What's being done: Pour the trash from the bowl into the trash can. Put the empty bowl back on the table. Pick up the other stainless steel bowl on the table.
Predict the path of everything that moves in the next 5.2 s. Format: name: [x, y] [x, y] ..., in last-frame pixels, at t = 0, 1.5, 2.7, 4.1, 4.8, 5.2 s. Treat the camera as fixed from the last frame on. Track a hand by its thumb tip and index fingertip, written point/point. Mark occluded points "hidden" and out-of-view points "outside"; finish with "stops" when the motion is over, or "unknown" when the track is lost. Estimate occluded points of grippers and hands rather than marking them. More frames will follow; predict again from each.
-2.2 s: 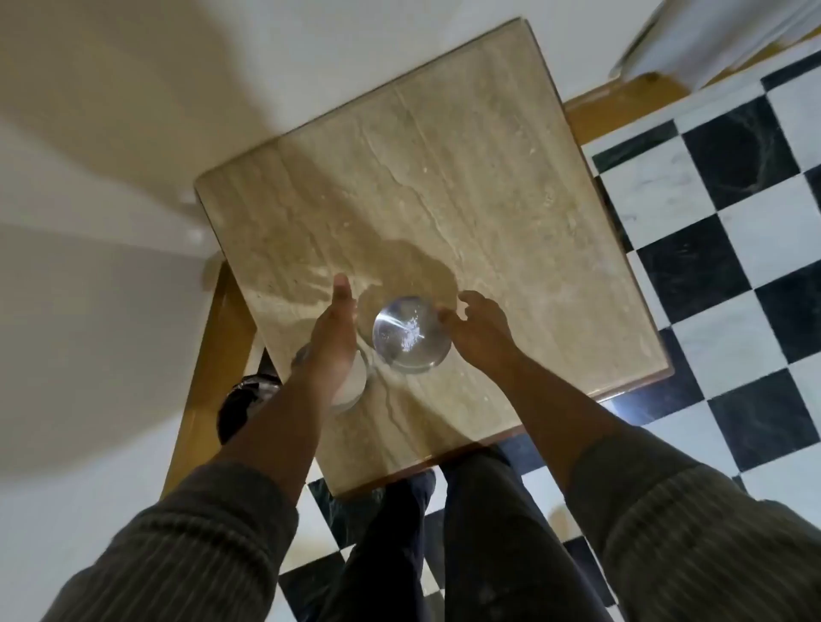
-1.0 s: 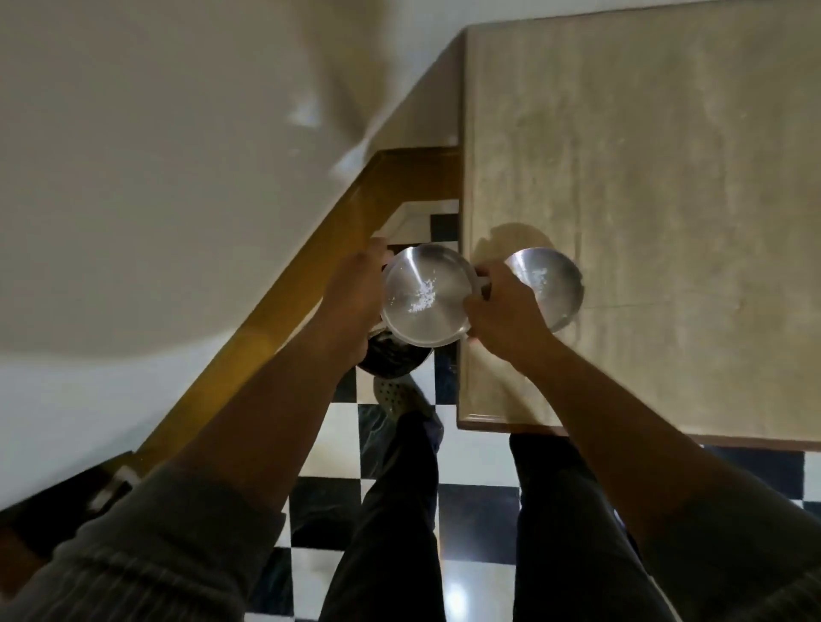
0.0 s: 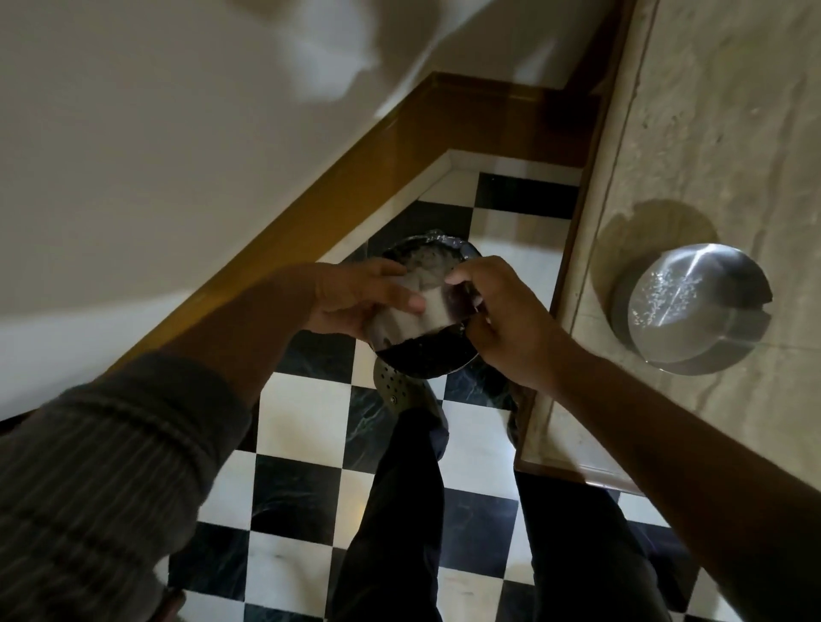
stainless steel bowl: [421, 303] [429, 289] [430, 276] outside stops
stainless steel bowl: [697, 309] [697, 309] [697, 309] [697, 309] [697, 309] [677, 298]
left hand: [427, 314]/[427, 292] [429, 340]/[411, 252] [380, 260]/[391, 259] outside [744, 264]/[696, 255] [685, 269]/[703, 271]
right hand: [472, 315]/[450, 277] [405, 405]/[419, 279] [484, 280]/[476, 268] outside [777, 328]/[769, 318] [711, 318]/[710, 306]

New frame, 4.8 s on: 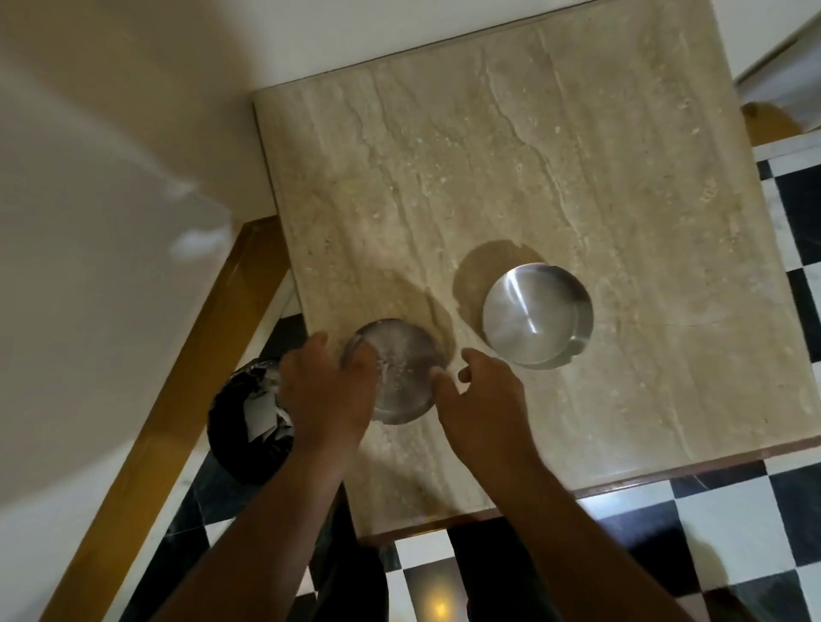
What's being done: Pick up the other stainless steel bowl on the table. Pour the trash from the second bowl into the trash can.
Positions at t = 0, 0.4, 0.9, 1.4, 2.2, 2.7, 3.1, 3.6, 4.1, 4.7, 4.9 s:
stainless steel bowl: [393, 371] [356, 376] [213, 425] [189, 440] [236, 429] [226, 427] [232, 426] [237, 421] [238, 422] [243, 406] [287, 394]
left hand: [364, 343]/[356, 339] [316, 369]/[329, 365] [143, 443]/[162, 430] [138, 444]/[191, 415] [247, 482]/[217, 395] [245, 469]/[210, 393] [248, 470]/[220, 394] [248, 461]/[213, 390] [253, 465]/[218, 388] [183, 409]/[211, 397] [226, 409]/[241, 377]
right hand: [435, 367]/[453, 351] [399, 375]/[395, 366] [241, 439]/[242, 411] [229, 449]/[182, 430] [224, 533]/[196, 426] [233, 541]/[206, 434] [235, 551]/[214, 439] [209, 531]/[180, 423] [254, 453]/[233, 418] [280, 397]/[274, 398] [331, 389]/[323, 404]

